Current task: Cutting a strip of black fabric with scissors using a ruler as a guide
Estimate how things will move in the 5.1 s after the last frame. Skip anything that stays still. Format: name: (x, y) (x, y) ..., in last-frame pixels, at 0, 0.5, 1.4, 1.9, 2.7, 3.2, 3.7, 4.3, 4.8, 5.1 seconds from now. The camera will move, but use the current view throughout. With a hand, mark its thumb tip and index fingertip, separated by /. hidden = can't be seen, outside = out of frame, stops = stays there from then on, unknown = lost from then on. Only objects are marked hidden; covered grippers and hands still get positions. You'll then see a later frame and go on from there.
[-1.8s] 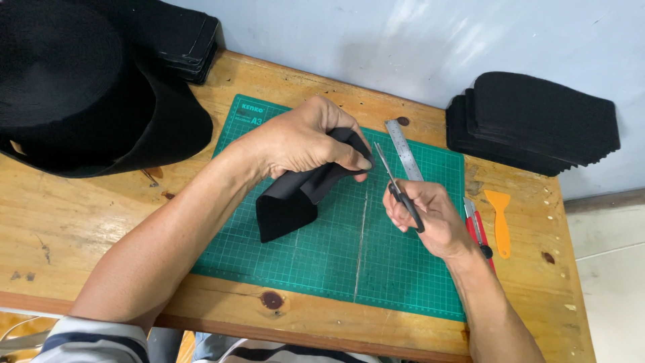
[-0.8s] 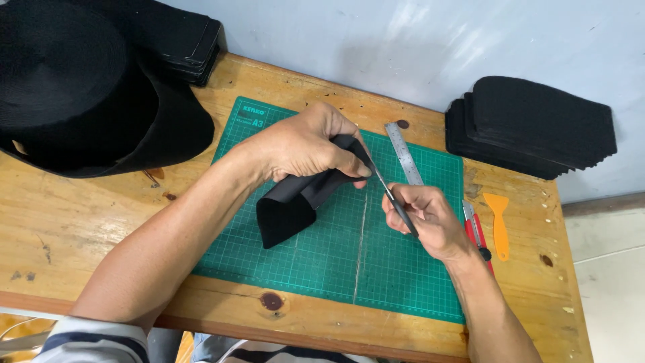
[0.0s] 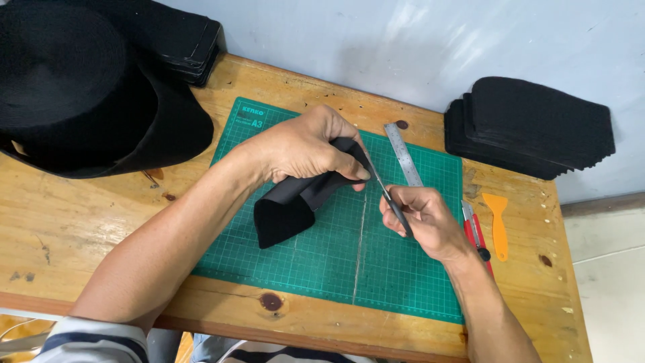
black fabric strip: (304, 193) (305, 194) (307, 184) (305, 186) (305, 189) (313, 183) (315, 184) (333, 194) (344, 195) (343, 195)
black-handled scissors: (385, 193) (384, 193) (389, 186) (388, 189) (386, 191) (392, 183) (393, 182) (396, 178) stops
left hand: (367, 175)/(371, 168) (367, 176)/(369, 171) (368, 158)/(374, 156) (361, 161)/(365, 159) (361, 164)/(365, 160) (369, 151)/(377, 150) (374, 152)/(385, 147) (386, 146)/(396, 137) (388, 144)/(396, 133) (385, 140)/(395, 131)
right hand: (375, 217)/(391, 228) (373, 215)/(391, 226) (382, 205)/(387, 219) (385, 207)/(390, 222) (378, 209)/(392, 225) (388, 199)/(387, 217) (382, 196)/(388, 214) (385, 191)/(386, 209) (386, 193)/(389, 210) (382, 191)/(384, 208)

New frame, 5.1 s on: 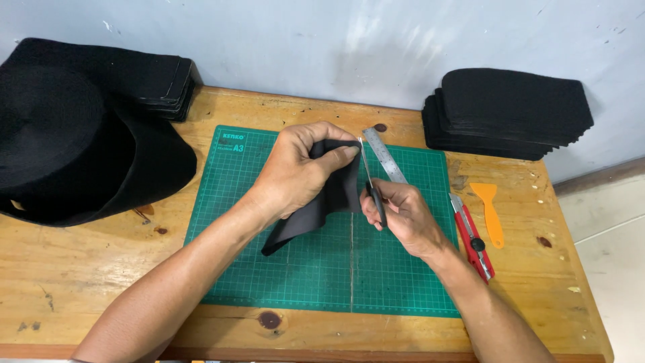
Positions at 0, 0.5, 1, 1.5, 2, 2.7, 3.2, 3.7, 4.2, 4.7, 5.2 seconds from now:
black fabric strip: (319, 208) (313, 212) (313, 226) (343, 200) (353, 215) (390, 162) (379, 126) (374, 129) (394, 138) (519, 112) (518, 97)
black-handled scissors: (370, 183) (371, 172) (359, 174) (402, 156) (391, 161) (489, 114) (489, 132) (481, 120) (480, 129) outside (618, 73)
left hand: (351, 150)/(360, 140) (348, 162)/(364, 150) (363, 160)/(357, 169) (362, 156)/(362, 140) (361, 158)/(365, 158) (340, 187)/(342, 176) (318, 126)/(320, 120) (317, 124)/(296, 77) (336, 129)/(330, 108) (468, 106)/(449, 100) (473, 81)/(465, 84)
right hand: (359, 198)/(366, 215) (359, 204)/(374, 197) (365, 198)/(389, 180) (381, 180)/(395, 161) (377, 190)/(402, 160) (457, 140)/(489, 133) (460, 135)/(468, 136) (448, 141)/(485, 130) (461, 153)/(498, 135) (605, 107)/outside (586, 94)/(639, 91)

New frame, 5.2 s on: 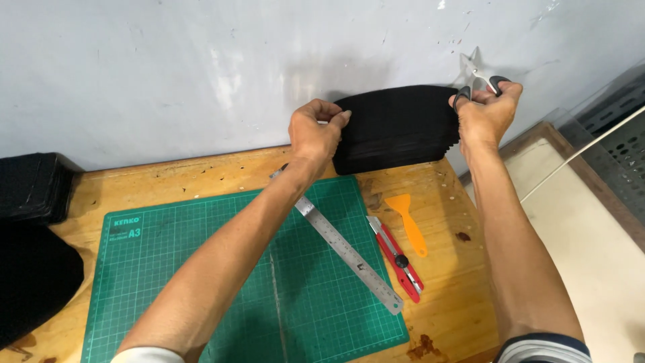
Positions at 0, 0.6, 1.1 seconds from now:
black-handled scissors: (474, 75) (428, 130) (335, 217)
left hand: (348, 113)/(342, 116) (373, 139)/(346, 113) (214, 181)/(208, 184)
right hand: (456, 97)/(494, 86) (412, 153)/(433, 148) (344, 234)/(350, 224)

